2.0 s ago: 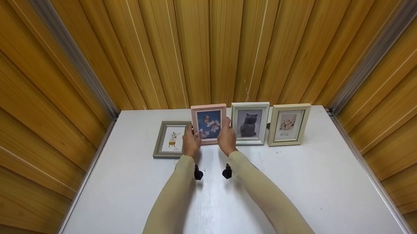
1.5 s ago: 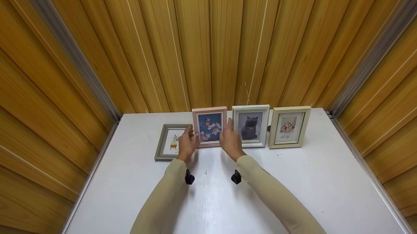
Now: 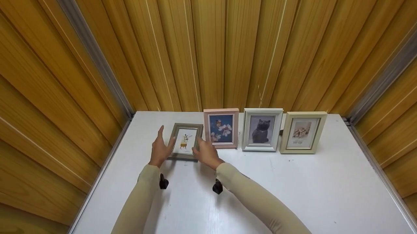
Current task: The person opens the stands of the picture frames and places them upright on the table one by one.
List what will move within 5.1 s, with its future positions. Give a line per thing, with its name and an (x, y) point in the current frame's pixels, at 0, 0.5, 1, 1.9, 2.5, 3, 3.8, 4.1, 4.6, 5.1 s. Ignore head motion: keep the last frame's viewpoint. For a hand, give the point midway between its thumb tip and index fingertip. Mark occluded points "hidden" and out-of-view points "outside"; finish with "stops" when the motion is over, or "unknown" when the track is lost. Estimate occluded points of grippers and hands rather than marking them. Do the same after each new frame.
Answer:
gray picture frame with potted plant print: (184, 142) (185, 141) (185, 141) (184, 143) (181, 147) (181, 147) (177, 140) (176, 135) stops
left hand: (172, 134) (169, 138) (171, 145) (172, 150) (172, 156) (172, 157) (166, 151) (165, 144) stops
right hand: (198, 144) (194, 146) (197, 150) (197, 151) (195, 150) (195, 150) (193, 140) (195, 135) stops

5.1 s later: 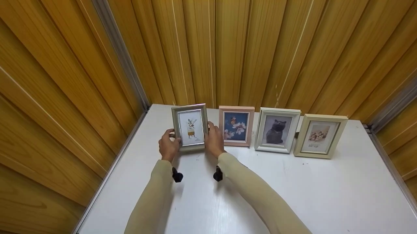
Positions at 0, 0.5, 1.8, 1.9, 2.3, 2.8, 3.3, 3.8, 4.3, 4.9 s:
gray picture frame with potted plant print: (191, 128) (189, 127) (190, 127) (189, 126) (189, 121) (190, 119) (194, 117) (196, 118) (196, 117) (199, 119)
left hand: (180, 136) (179, 136) (183, 138) (183, 138) (185, 134) (188, 131) (193, 131) (195, 131) (198, 130) (198, 129)
right hand: (210, 129) (208, 127) (207, 126) (208, 124) (200, 115) (189, 108) (185, 108) (186, 108) (188, 107) (196, 106)

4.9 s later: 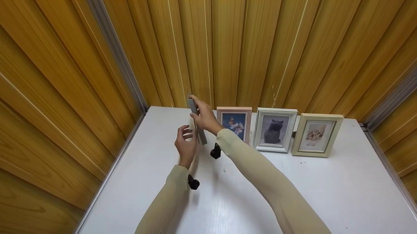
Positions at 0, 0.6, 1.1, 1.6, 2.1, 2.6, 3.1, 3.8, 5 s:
right hand: (194, 107) (200, 110) (200, 112) (201, 112) (202, 111) (203, 112) (204, 114) (204, 114) (201, 111)

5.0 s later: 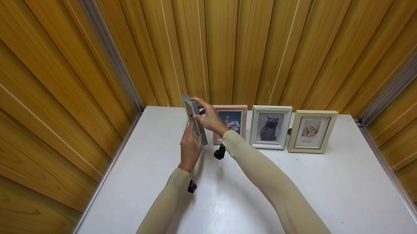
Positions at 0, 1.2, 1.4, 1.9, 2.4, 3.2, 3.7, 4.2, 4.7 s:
left hand: (200, 131) (204, 134) (204, 135) (199, 135) (190, 135) (182, 136) (181, 137) (181, 135) (180, 130)
right hand: (196, 109) (193, 114) (193, 114) (191, 114) (200, 113) (206, 118) (206, 119) stops

